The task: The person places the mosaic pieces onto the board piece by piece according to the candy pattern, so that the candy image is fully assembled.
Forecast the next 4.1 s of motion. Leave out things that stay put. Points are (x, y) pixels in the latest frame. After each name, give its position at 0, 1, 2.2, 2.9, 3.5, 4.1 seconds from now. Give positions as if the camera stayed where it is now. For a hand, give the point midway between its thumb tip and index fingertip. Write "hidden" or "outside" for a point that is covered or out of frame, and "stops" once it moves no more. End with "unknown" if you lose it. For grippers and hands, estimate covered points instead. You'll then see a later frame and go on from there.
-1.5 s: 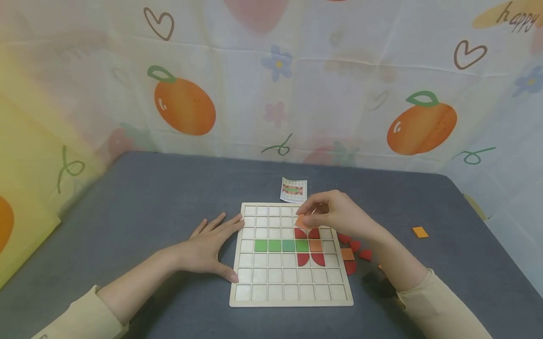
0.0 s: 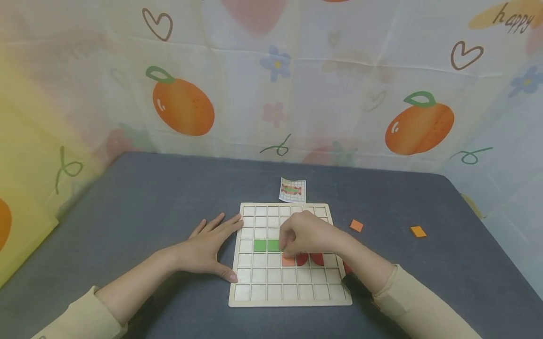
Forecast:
salmon orange square tile: (356, 225) (357, 225) (348, 212) (291, 220) (274, 256) (274, 259)
right hand: (280, 252) (348, 220) (340, 211) (283, 220) (268, 251) (266, 258)

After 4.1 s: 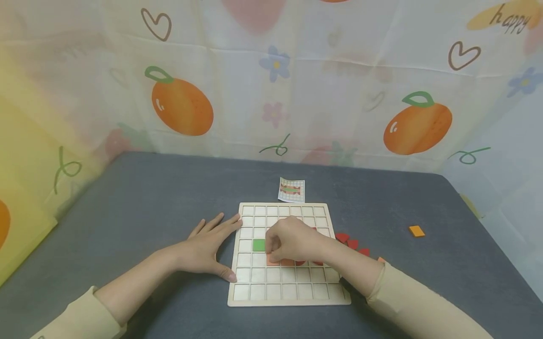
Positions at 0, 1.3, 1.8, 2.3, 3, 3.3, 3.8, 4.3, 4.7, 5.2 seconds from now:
yellow-orange square tile: (417, 231) (417, 231) (415, 230) (410, 226) (368, 204) (336, 202) (295, 199) (278, 223) (286, 233) (286, 233)
right hand: (265, 258) (374, 212) (410, 232) (403, 229) (358, 202) (329, 197) (289, 197) (273, 219) (278, 228) (279, 229)

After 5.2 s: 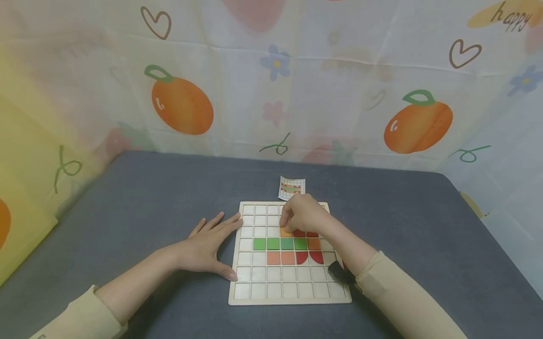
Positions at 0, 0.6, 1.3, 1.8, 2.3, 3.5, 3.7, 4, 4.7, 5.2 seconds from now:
salmon orange square tile: (345, 252) (345, 252) (345, 252) (346, 251) (346, 253) (285, 209) (270, 214) (269, 224) (274, 231) (273, 231)
right hand: (279, 228) (291, 223) (338, 242) (341, 252) (344, 252) (278, 207) (264, 211) (263, 221) (267, 228) (268, 228)

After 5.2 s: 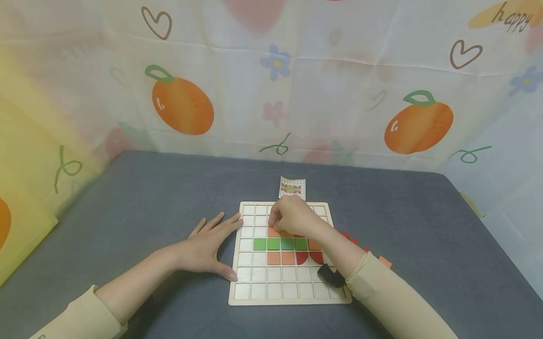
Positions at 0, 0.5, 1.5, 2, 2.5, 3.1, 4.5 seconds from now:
red quarter-circle tile: (364, 254) (364, 254) (364, 254) (365, 253) (362, 252) (364, 250) (309, 210)
right hand: (268, 228) (284, 207) (344, 234) (351, 244) (357, 250) (359, 248) (301, 212)

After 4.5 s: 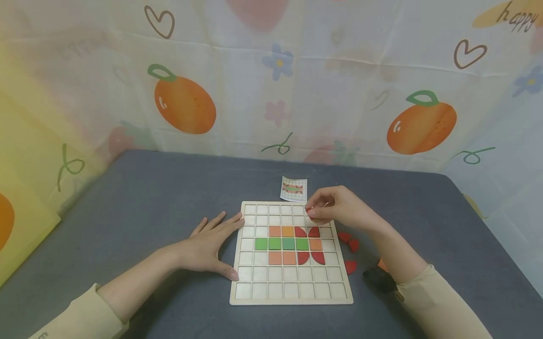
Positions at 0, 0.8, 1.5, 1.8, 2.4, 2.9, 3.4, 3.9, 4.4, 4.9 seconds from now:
red quarter-circle tile: (311, 210) (264, 215) (262, 232) stops
red quarter-circle tile: (344, 236) (344, 236) (344, 236) (344, 236) (344, 236) (344, 236) (344, 236) (344, 235) (344, 235) (332, 225)
right hand: (302, 212) (259, 212) (257, 230) (257, 230) (280, 209) (329, 226) (339, 236) (340, 236) (340, 236) (326, 224)

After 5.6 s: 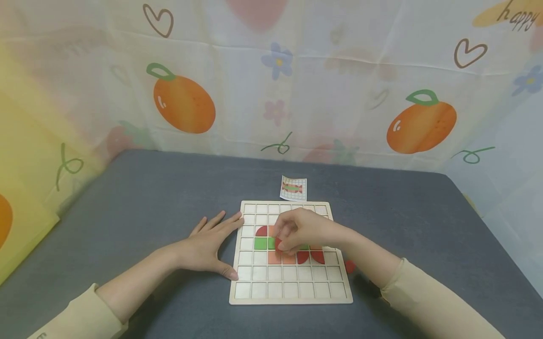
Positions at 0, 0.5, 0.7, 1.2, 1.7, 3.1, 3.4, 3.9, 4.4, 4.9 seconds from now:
red quarter-circle tile: (278, 244) (262, 257) stops
right hand: (274, 243) (256, 251) (254, 252) (252, 251) (257, 253) (287, 223) (328, 233) (380, 260) (381, 263) (380, 259)

